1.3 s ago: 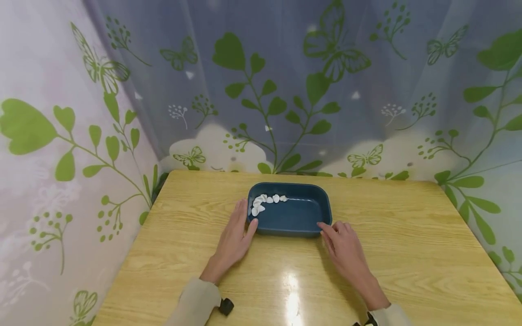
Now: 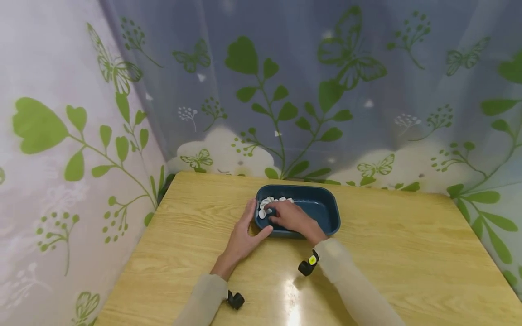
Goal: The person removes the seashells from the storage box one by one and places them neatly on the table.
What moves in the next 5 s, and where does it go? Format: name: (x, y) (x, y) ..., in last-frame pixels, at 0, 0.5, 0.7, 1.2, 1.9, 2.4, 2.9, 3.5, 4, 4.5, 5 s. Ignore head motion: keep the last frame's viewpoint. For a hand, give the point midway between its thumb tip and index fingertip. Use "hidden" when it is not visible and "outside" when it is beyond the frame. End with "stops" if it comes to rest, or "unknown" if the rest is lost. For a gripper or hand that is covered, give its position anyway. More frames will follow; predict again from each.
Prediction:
small white seashell: (262, 214) (263, 215) (262, 216) (268, 218) (270, 216) (271, 217) (271, 218) (271, 219) (275, 215) (283, 218) (282, 234)
right hand: (266, 211) (263, 215) (262, 216) (273, 218) (269, 213) (270, 214) (271, 216) (272, 217) (275, 213) (282, 216) (282, 232)

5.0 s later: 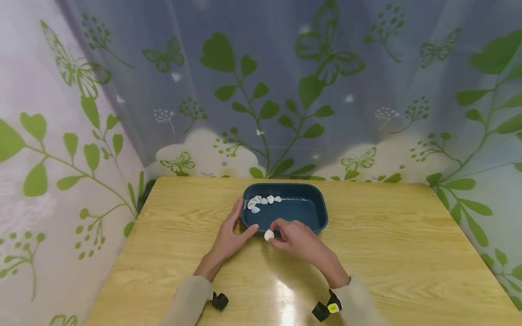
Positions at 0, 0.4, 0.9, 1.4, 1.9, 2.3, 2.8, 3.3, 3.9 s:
small white seashell: (268, 235) (258, 259) (257, 255) stops
right hand: (269, 232) (260, 254) (258, 250) (257, 249) (257, 249) (257, 249) (265, 230) (269, 212) (261, 207)

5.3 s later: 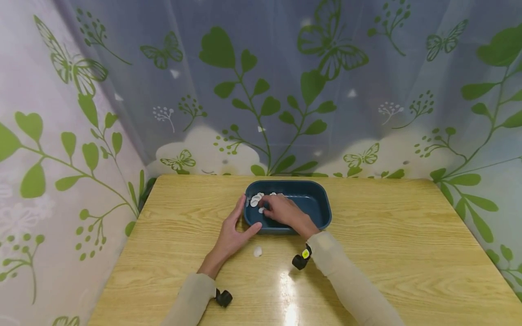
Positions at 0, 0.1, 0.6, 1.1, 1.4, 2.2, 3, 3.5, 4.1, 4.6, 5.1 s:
small white seashell: (262, 210) (262, 210) (262, 212) (264, 212) (266, 213) (267, 214) (269, 216) (272, 214) (277, 223) (277, 241) (271, 255)
right hand: (261, 207) (261, 207) (262, 210) (262, 206) (265, 210) (267, 211) (270, 214) (273, 212) (277, 222) (277, 238) (272, 251)

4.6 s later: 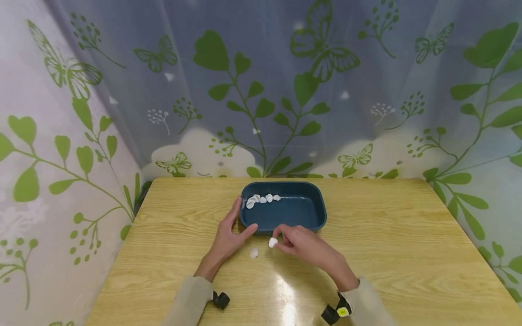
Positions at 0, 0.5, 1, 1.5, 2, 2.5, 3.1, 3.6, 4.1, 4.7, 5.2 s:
small white seashell: (272, 242) (267, 256) stops
right hand: (273, 239) (268, 252) (267, 249) (267, 247) (268, 247) (269, 248) (277, 226) (277, 201) (269, 197) (266, 200) (268, 205)

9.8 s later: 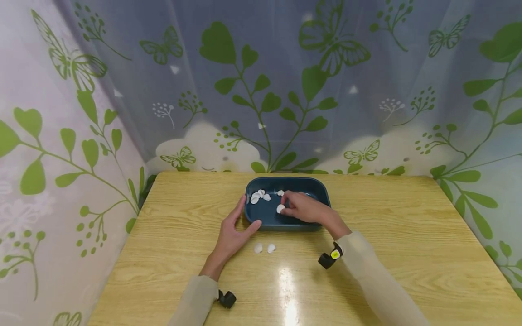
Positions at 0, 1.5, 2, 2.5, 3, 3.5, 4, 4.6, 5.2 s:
small white seashell: (281, 208) (285, 247) stops
right hand: (280, 206) (285, 244) (283, 243) (284, 244) (284, 243) (282, 241) (282, 215) (277, 203) (272, 198)

